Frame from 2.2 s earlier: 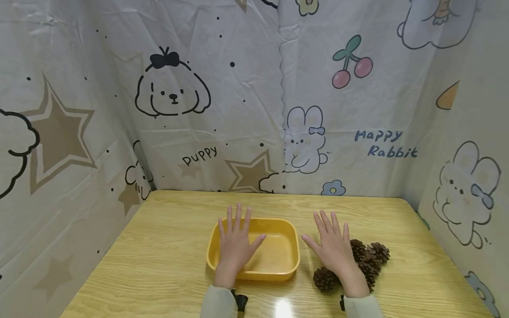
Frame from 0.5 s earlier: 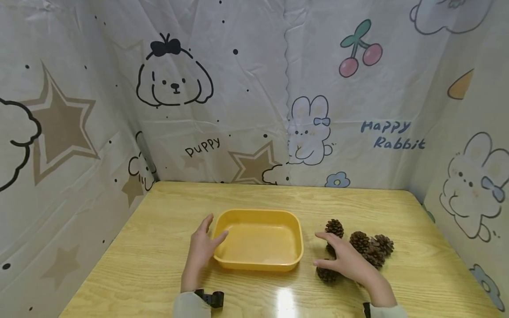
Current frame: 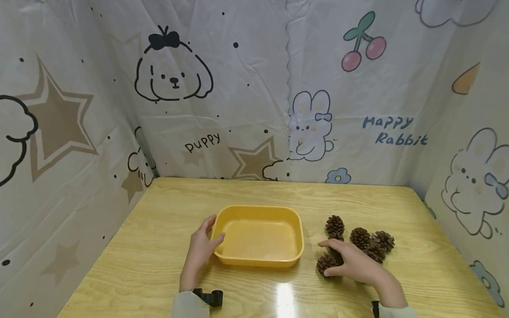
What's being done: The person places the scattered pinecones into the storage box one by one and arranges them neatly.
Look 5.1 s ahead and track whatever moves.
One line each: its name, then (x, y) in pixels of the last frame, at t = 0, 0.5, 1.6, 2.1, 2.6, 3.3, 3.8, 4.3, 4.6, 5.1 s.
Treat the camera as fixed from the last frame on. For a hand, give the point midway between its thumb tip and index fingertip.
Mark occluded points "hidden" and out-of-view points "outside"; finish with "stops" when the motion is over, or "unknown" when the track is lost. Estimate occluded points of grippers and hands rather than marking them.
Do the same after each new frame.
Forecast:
brown pinecone: (327, 265) (327, 265) (327, 266) (327, 264) (327, 257) (327, 250) (323, 245) (316, 241) (310, 239) (300, 237)
right hand: (317, 254) (320, 261) (320, 261) (319, 259) (319, 253) (320, 246) (318, 241) (311, 237) (305, 235) (296, 232)

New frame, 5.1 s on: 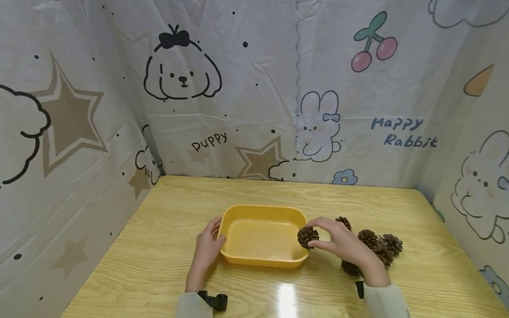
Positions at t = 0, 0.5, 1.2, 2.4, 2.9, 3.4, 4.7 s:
brown pinecone: (308, 238) (299, 236) (286, 233) (270, 229) (262, 228) (256, 228) (248, 225)
right hand: (303, 233) (295, 231) (282, 229) (266, 225) (259, 224) (252, 224) (244, 222)

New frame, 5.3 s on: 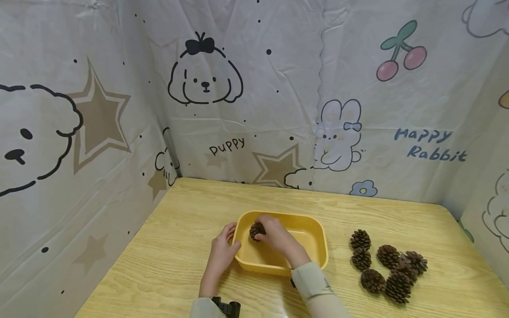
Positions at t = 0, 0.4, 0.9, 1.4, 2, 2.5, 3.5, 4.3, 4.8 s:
right hand: (255, 227) (253, 227) (253, 227) (253, 227) (253, 227) (253, 226) (272, 232) (285, 238) (299, 240)

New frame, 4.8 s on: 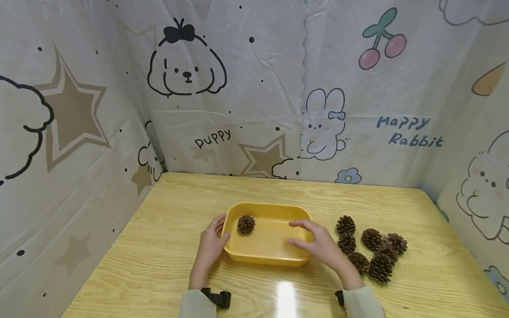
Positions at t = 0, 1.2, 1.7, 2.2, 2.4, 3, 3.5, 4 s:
brown pinecone: (359, 263) (359, 263) (359, 263) (358, 263) (358, 262) (357, 264) (355, 260) (348, 250)
right hand: (287, 230) (333, 243) (350, 255) (354, 259) (355, 260) (354, 262) (353, 257) (348, 248)

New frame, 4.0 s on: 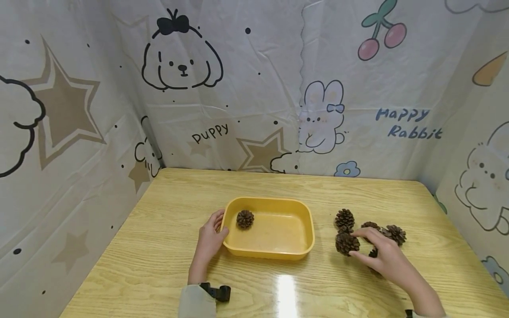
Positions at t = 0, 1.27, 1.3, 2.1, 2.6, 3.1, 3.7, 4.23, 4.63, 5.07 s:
brown pinecone: (347, 244) (315, 223) (315, 223) (291, 218) (280, 215) (274, 215) (266, 218) stops
right hand: (347, 242) (317, 220) (316, 219) (292, 215) (281, 212) (274, 212) (266, 215) (262, 216) stops

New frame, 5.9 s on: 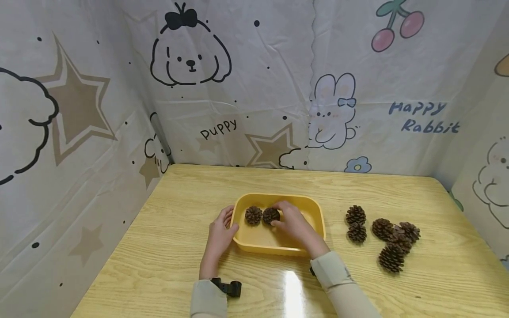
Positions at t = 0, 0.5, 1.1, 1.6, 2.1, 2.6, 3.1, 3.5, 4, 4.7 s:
right hand: (271, 213) (270, 213) (275, 212) (282, 213) (287, 214) (294, 215) (300, 216) (307, 216) (315, 219) (328, 223)

